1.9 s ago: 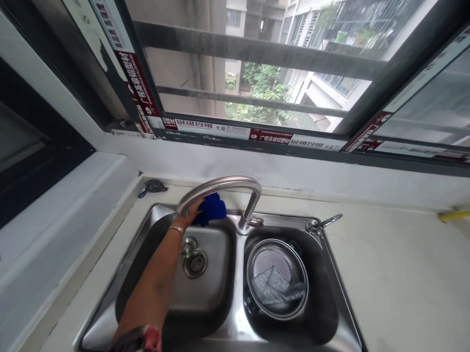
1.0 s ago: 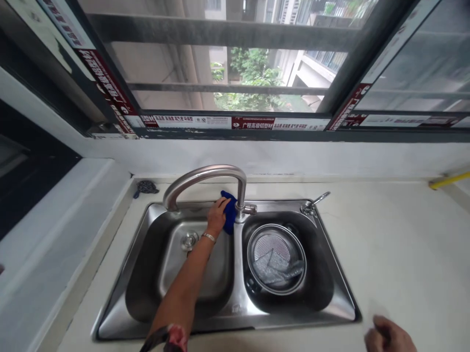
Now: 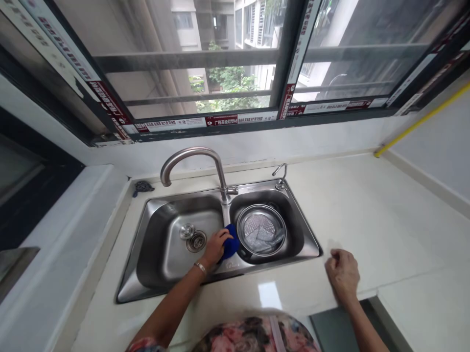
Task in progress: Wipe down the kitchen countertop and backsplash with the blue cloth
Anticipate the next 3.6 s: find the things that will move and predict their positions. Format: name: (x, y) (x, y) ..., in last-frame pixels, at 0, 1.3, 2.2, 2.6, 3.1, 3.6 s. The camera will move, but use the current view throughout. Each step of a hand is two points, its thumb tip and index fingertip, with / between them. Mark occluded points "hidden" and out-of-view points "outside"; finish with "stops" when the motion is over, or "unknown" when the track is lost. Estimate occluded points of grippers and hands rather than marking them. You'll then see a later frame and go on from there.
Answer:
blue cloth: (229, 242) (247, 257) (243, 273) (263, 268) (304, 259) (318, 238)
left hand: (221, 247)/(233, 239) (266, 260)/(277, 256) (237, 293)/(252, 293) (274, 291)/(286, 284) (320, 278)/(330, 270) (336, 251)/(340, 245)
right hand: (335, 259)/(334, 253) (336, 258)/(333, 251) (337, 257)/(333, 252) (340, 258)/(335, 252) (352, 259)/(344, 258) (352, 265)/(344, 266)

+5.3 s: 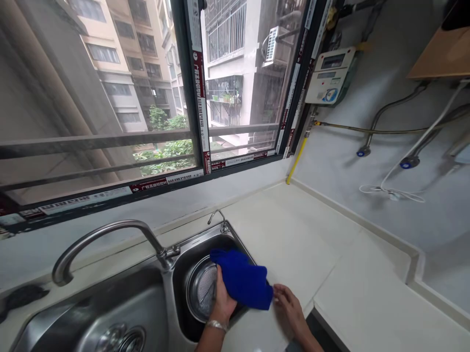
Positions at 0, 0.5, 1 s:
blue cloth: (243, 280) (251, 277) (268, 289)
left hand: (220, 265)/(239, 263) (238, 271)/(252, 275) (259, 278)/(252, 257)
right hand: (277, 291)/(273, 289) (264, 291)/(264, 272) (268, 290)/(267, 274)

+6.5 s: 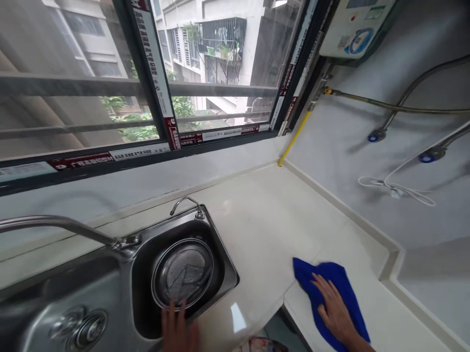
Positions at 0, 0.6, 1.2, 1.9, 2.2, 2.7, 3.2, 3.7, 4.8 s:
blue cloth: (330, 299) (358, 288) (298, 212) (262, 242) (302, 289) (362, 306) (339, 235) (290, 207) (343, 250)
left hand: (198, 312)/(194, 293) (241, 232)/(235, 222) (242, 235)/(236, 223) (237, 231)/(230, 222) (240, 232)/(234, 223) (244, 232)/(235, 221) (245, 232)/(234, 220) (243, 232)/(233, 221) (240, 234)/(232, 223)
right hand: (322, 305)/(311, 283) (340, 264)/(352, 260) (285, 207)/(289, 198) (255, 254)/(244, 235) (297, 299)/(285, 273) (345, 279)/(359, 274) (324, 221)/(335, 218) (278, 204)/(281, 194) (325, 234)/(333, 229)

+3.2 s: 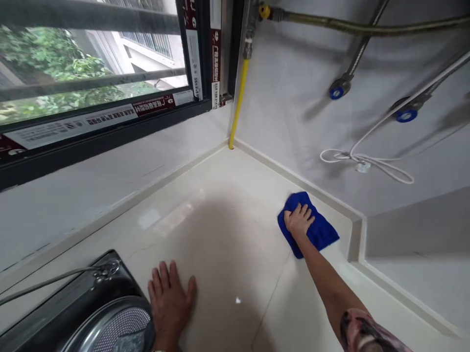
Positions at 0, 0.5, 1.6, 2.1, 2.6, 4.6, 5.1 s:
blue cloth: (306, 226) (250, 208) (313, 242) (269, 188) (207, 187) (351, 342) (324, 238)
right hand: (290, 213)/(300, 205) (235, 209)/(237, 194) (293, 229)/(300, 218) (253, 180)/(261, 173) (188, 188)/(193, 175) outside/(324, 313) (313, 234)/(312, 220)

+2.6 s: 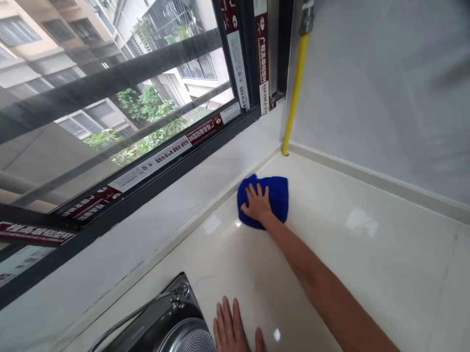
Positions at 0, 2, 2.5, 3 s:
blue cloth: (264, 201) outside outside outside
left hand: (249, 327)/(233, 303) (252, 324)/(238, 292) unknown
right hand: (243, 204)/(247, 188) outside outside outside

